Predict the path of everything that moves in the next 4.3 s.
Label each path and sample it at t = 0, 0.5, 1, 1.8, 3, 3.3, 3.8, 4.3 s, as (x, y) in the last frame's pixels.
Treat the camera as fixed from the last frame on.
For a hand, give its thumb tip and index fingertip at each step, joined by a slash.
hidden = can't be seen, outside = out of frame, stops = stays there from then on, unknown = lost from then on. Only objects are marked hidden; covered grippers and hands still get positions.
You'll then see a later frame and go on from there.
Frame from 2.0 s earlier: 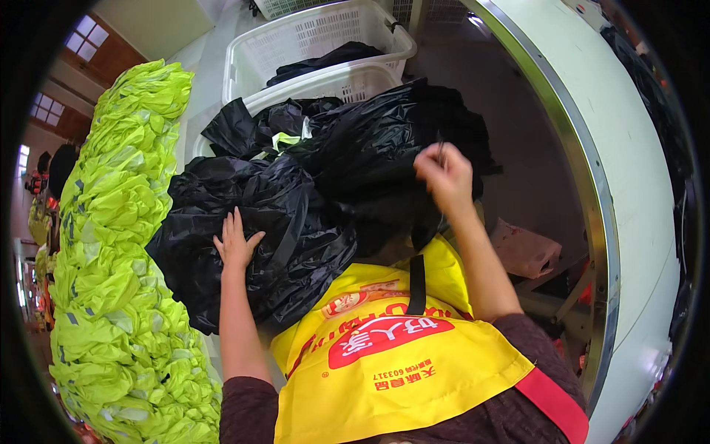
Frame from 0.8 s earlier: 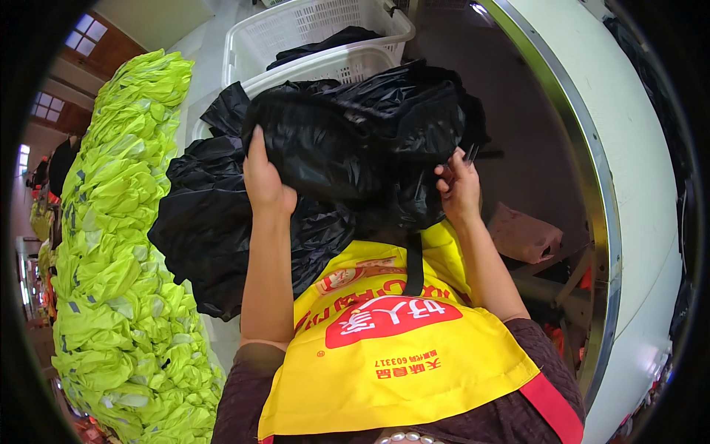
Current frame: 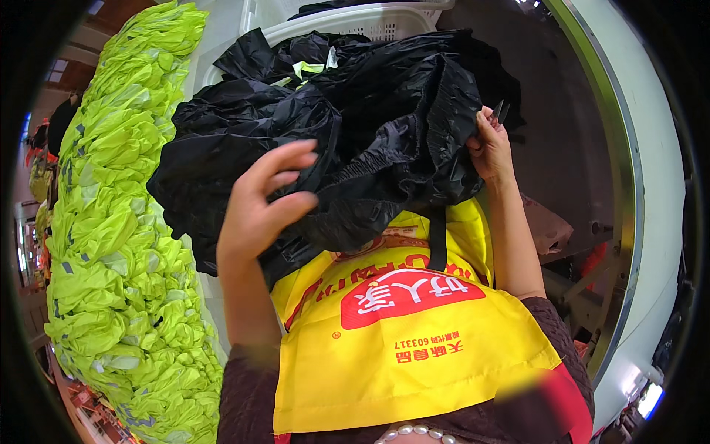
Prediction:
thread snips: (498, 114) (491, 149) (477, 198) (470, 125) (423, 116) (427, 121) (453, 118) (470, 148)
black elastic-waist pants: (383, 155) (383, 166) (392, 166) (410, 181) (417, 187) (411, 193) (417, 195) (422, 201)
left hand: (320, 209)/(311, 153) (372, 142)/(378, 139) (365, 165)/(378, 151) (406, 190)/(410, 174) (457, 190)/(461, 181) (428, 174)/(426, 164) (435, 171)/(432, 168) (440, 176)/(432, 174)
right hand: (478, 113)/(476, 112) (417, 146)/(420, 127) (456, 197)/(458, 195) (450, 127)/(454, 131) (403, 117)/(396, 130) (406, 123)/(401, 137) (435, 126)/(412, 129) (437, 150)/(431, 147)

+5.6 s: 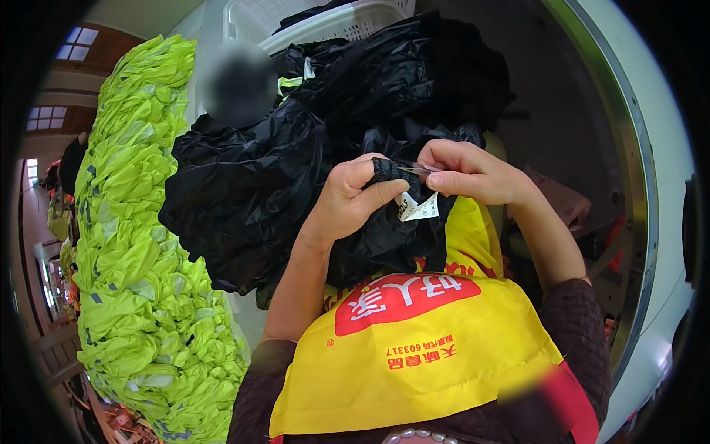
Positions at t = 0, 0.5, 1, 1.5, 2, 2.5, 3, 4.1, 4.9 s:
thread snips: (422, 169) (418, 166) (416, 175) (417, 148) (420, 149) (406, 154) (409, 132) (386, 183) (390, 174)
black elastic-waist pants: (383, 211) (387, 215) (386, 218) (388, 220) (380, 213) (373, 213) (377, 214) (377, 208) (365, 223)
left hand: (403, 189)/(402, 185) (406, 193)/(406, 187) (408, 199)/(414, 192) (409, 201)/(408, 195) (398, 193)/(402, 183) (394, 192)/(397, 185) (395, 195)/(398, 187) (384, 199)/(386, 187) (381, 198)/(385, 185)
right hand: (429, 183)/(429, 181) (428, 178)/(431, 182) (421, 189)/(425, 184) (392, 175)/(386, 164) (394, 177)/(393, 170) (414, 165)/(414, 165) (411, 155)/(415, 159) (382, 184)/(384, 174) (395, 183)/(405, 174)

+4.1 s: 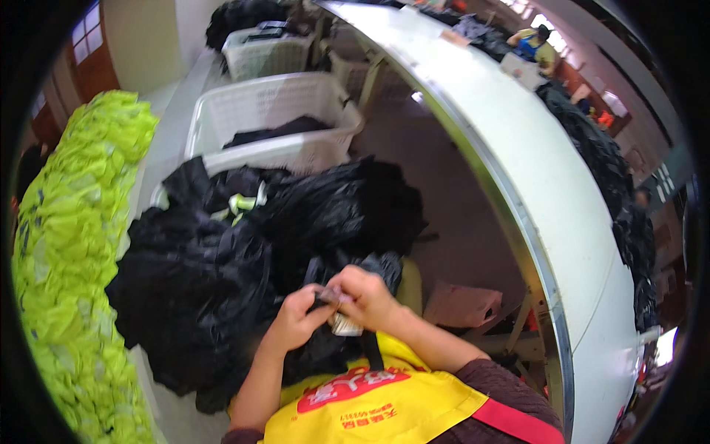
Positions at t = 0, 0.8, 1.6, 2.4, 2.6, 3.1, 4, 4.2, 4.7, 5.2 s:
thread snips: (336, 296) (339, 289) hidden (314, 304) (310, 295) (343, 255) (340, 271) (330, 269) (327, 278) (325, 285)
black elastic-waist pants: (327, 316) (321, 327) (323, 299) (296, 320) (305, 320) (313, 313) (309, 319) (322, 321) (324, 320) (328, 320)
left hand: (333, 309)/(335, 300) (333, 308)/(335, 298) (278, 308)/(276, 292) (278, 292)/(283, 284) (287, 297)/(294, 285) (291, 295)/(296, 285) (295, 302)/(295, 293) (307, 308)/(305, 300) (306, 313)/(309, 303) (312, 314)/(312, 303)
right hand: (333, 297)/(335, 289) (345, 296)/(349, 290) (369, 243)/(376, 230) (298, 317)/(289, 294) (290, 313)/(284, 297) (310, 281)/(309, 266) (313, 299)/(314, 288) (306, 294)/(303, 287) (346, 274)/(338, 282) (333, 290)/(335, 296)

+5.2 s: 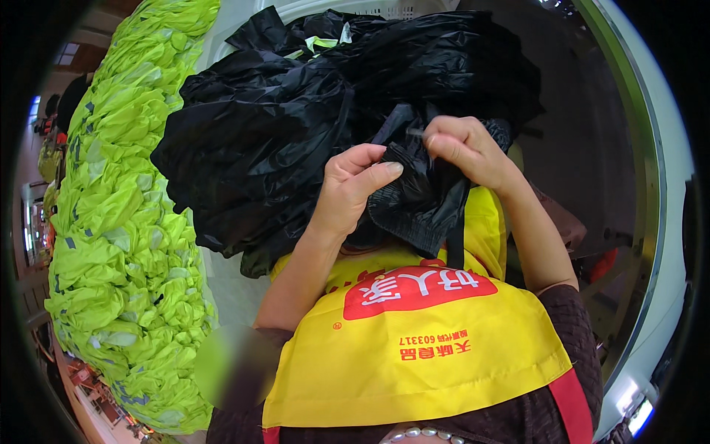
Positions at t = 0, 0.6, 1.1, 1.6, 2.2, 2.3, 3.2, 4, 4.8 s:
thread snips: (419, 134) (530, 136) (525, 183) (509, 253) (496, 181) (498, 183) (557, 174) hidden hidden
black elastic-waist pants: (413, 183) (309, 145) (321, 142) (269, 145) stops
black elastic-waist pants: hidden (469, 144) (476, 130) (480, 181) (468, 175) (467, 173) (481, 165) (407, 165) (373, 164)
left hand: (393, 170)/(397, 154) (189, 183)/(196, 174) (299, 178)/(297, 140) (467, 180)/(460, 155) (435, 136)/(435, 114) (426, 133)/(424, 114) (505, 230)/(494, 225) (330, 253)/(326, 242) (308, 144)/(307, 133)
right hand: (430, 141)/(429, 153) (513, 134)/(517, 133) (525, 131)/(532, 122) (494, 267)/(504, 252) (489, 182)/(489, 184) (490, 182)/(489, 185) (547, 174)/(542, 164) (446, 76)/(448, 62) (439, 134)/(435, 125)

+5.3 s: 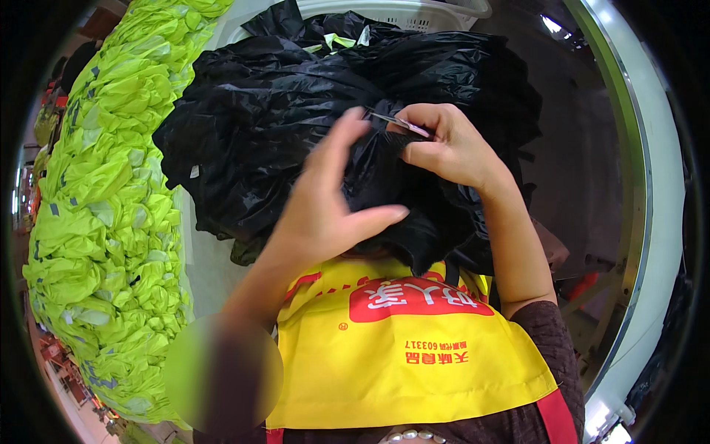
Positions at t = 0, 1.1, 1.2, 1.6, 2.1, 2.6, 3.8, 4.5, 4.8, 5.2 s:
thread snips: (406, 125) (460, 139) (471, 145) (474, 138) (463, 145) (455, 115) (476, 123) (453, 159) (453, 157) (469, 156)
black elastic-waist pants: (416, 189) (417, 190) (418, 191) (424, 190) (427, 193) (435, 181) (432, 188) (434, 193) stops
left hand: (377, 203)/(350, 116) (418, 183)/(414, 176) (420, 190)/(415, 187) (414, 205)/(412, 202) (428, 197)/(423, 194) (434, 172)/(432, 157) (436, 165)/(441, 159) (437, 172)/(441, 167) (442, 175)/(444, 171) (439, 181)/(446, 172)
right hand: (408, 152)/(398, 136) (443, 161)/(444, 160) (457, 158)/(456, 160) (459, 148)/(460, 164) (449, 162)/(455, 168) (439, 126)/(434, 134) (454, 125)/(451, 112) (463, 168)/(451, 174) (464, 165)/(455, 175) (448, 166)/(447, 155)

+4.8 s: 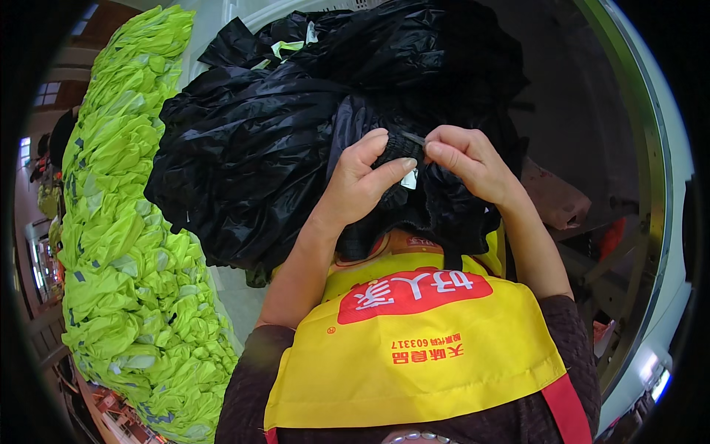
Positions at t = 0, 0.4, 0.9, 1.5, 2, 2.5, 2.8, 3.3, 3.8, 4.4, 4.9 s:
thread snips: (418, 141) (433, 137) (442, 118) (413, 149) (431, 132) (451, 130) (408, 158) (424, 139) (433, 117) (404, 152) (406, 155)
black elastic-waist pants: (408, 189) (408, 191) (407, 190) (407, 194) (408, 195) (406, 192) (406, 197) (410, 197) (410, 193) (415, 199) (416, 202)
left hand: (410, 165)/(412, 159) (409, 171)/(416, 160) (408, 172)/(413, 159) (409, 178)/(414, 167) (411, 180)/(417, 167) (406, 177)/(408, 173) (414, 177)/(419, 170) (414, 178)/(411, 173) (407, 178)/(406, 175) (405, 178)/(412, 170) (407, 179)/(413, 170)
right hand: (431, 148)/(427, 160) (409, 155)/(409, 141) (415, 133)/(410, 132) (424, 151)/(421, 160) (413, 149)/(412, 151) (424, 148)/(428, 141) (410, 154)/(416, 148) (409, 154)/(402, 144) (438, 131)/(430, 136) (415, 158)/(418, 164) (404, 165)/(402, 150)

